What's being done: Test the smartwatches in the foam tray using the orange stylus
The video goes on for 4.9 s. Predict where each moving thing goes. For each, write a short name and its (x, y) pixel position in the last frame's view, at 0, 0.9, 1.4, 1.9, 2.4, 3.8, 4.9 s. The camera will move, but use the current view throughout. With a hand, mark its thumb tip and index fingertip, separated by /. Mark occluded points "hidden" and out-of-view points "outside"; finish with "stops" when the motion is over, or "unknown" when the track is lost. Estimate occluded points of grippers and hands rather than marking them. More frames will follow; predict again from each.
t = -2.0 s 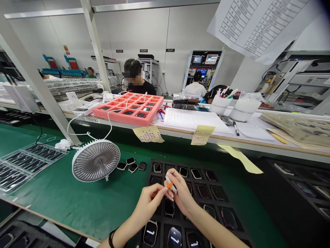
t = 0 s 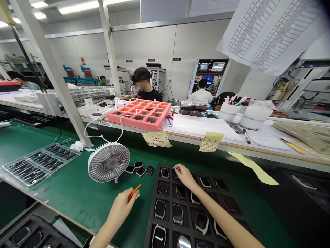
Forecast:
orange stylus: (134, 192) (149, 193) (177, 191) (177, 193) (176, 193) (167, 191) (135, 183)
silver smartwatch: hidden (187, 174) (183, 189) (182, 191) (181, 192) (178, 197) (192, 177)
left hand: (139, 191)/(132, 202) (150, 190)/(151, 195) (175, 190)/(174, 204) (175, 193)/(175, 208) (175, 193)/(175, 209) (178, 191)/(172, 202) (140, 182)/(135, 190)
right hand: (175, 169)/(175, 170) (187, 172)/(185, 169) (180, 177)/(179, 182) (178, 178)/(178, 184) (178, 179)/(178, 185) (176, 185)/(175, 185) (202, 178)/(201, 176)

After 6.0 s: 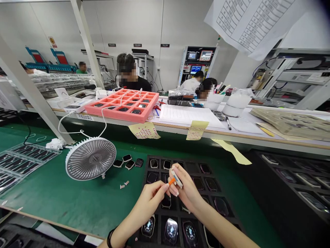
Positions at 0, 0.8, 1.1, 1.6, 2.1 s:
orange stylus: (171, 183) (160, 183) (136, 179) (123, 177) (130, 179)
silver smartwatch: (177, 179) (170, 186) (192, 162) (192, 167) (192, 167)
left hand: (167, 184)/(169, 197) (170, 182)/(166, 192) (142, 180)/(134, 189) (127, 177)/(125, 181) (135, 179)/(133, 184)
right hand: (173, 167)/(174, 173) (166, 173)/(165, 173) (191, 156)/(190, 158) (197, 161)/(195, 160) (200, 164)/(200, 161)

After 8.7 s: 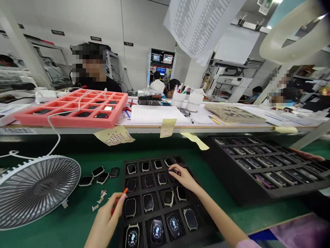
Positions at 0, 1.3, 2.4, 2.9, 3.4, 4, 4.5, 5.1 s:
orange stylus: (123, 195) (159, 191) (102, 197) (129, 195) (153, 190) (150, 189) (121, 193) (104, 198)
purple smartwatch: (173, 174) (163, 187) hidden hidden (171, 178) stops
silver smartwatch: (162, 178) (162, 178) (162, 178) (159, 178) (158, 184) (156, 184) (159, 175) hidden
left hand: (126, 198)/(127, 202) (158, 191)/(159, 206) (109, 195)/(108, 197) (131, 195)/(134, 198) (150, 194)/(154, 205) (148, 191)/(150, 204) (129, 191)/(125, 204) (109, 196)/(108, 200)
right hand: (170, 172)/(169, 172) (157, 177)/(158, 179) (165, 176)/(162, 175) (155, 180)/(152, 176) (153, 176)/(153, 179) (151, 176)/(152, 181) (157, 170)/(154, 172) (149, 182)/(146, 179)

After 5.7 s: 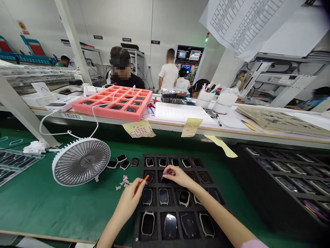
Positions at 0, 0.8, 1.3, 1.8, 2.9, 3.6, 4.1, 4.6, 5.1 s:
orange stylus: (144, 180) (164, 184) (164, 185) (165, 185) (123, 182) (135, 185) (147, 179) (162, 179) (161, 180)
purple smartwatch: (168, 174) (171, 179) (170, 182) (171, 183) hidden hidden hidden hidden hidden
purple smartwatch: (150, 177) (150, 177) (150, 177) (150, 177) (150, 177) (149, 176) (161, 173) (167, 176) (166, 177)
left hand: (146, 182)/(147, 187) (163, 185)/(164, 197) (163, 186)/(165, 199) (163, 185)/(164, 198) (127, 182)/(125, 188) (138, 186)/(137, 193) (151, 178)/(152, 178) (162, 181)/(161, 194) (161, 182)/(160, 195)
right hand: (163, 176)/(164, 174) (165, 170)/(163, 174) (164, 171)/(163, 176) (164, 172)/(165, 174) (152, 176)/(147, 172) (145, 177)/(143, 172) (158, 164)/(156, 166) (161, 166)/(161, 171) (161, 166)/(160, 171)

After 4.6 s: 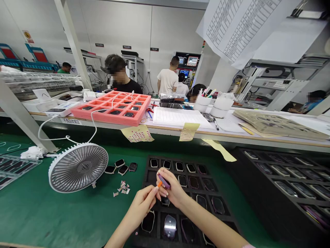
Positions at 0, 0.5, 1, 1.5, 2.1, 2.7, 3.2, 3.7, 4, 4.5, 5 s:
orange stylus: (159, 185) (158, 186) (158, 188) (160, 186) (124, 186) (124, 189) (122, 187) (128, 188) (146, 190) (153, 190) (152, 193)
purple smartwatch: (164, 182) (164, 182) (163, 186) (165, 185) (157, 175) (151, 177) (151, 177) (151, 177) (151, 177) hidden hidden
silver smartwatch: (143, 201) (143, 201) (143, 201) (143, 201) (143, 201) (143, 201) (143, 201) (147, 197) (154, 187) (153, 189) (149, 194)
left hand: (159, 187)/(159, 200) (158, 188)/(158, 202) (159, 189)/(159, 203) (158, 187)/(158, 200) (132, 184)/(127, 196) (127, 188)/(127, 195) (126, 187)/(126, 189) (132, 188)/(132, 189) (145, 191)/(147, 201) (152, 191)/(154, 208) (152, 193)/(156, 211)
right hand: (159, 171)/(158, 176) (159, 171)/(158, 177) (159, 174)/(157, 180) (160, 174)/(160, 181) (155, 170)/(153, 171) (152, 174)/(147, 174) (149, 194)/(145, 192) (146, 200)/(141, 187) (153, 175)/(149, 176) (153, 177)/(151, 178) (152, 181)/(149, 181)

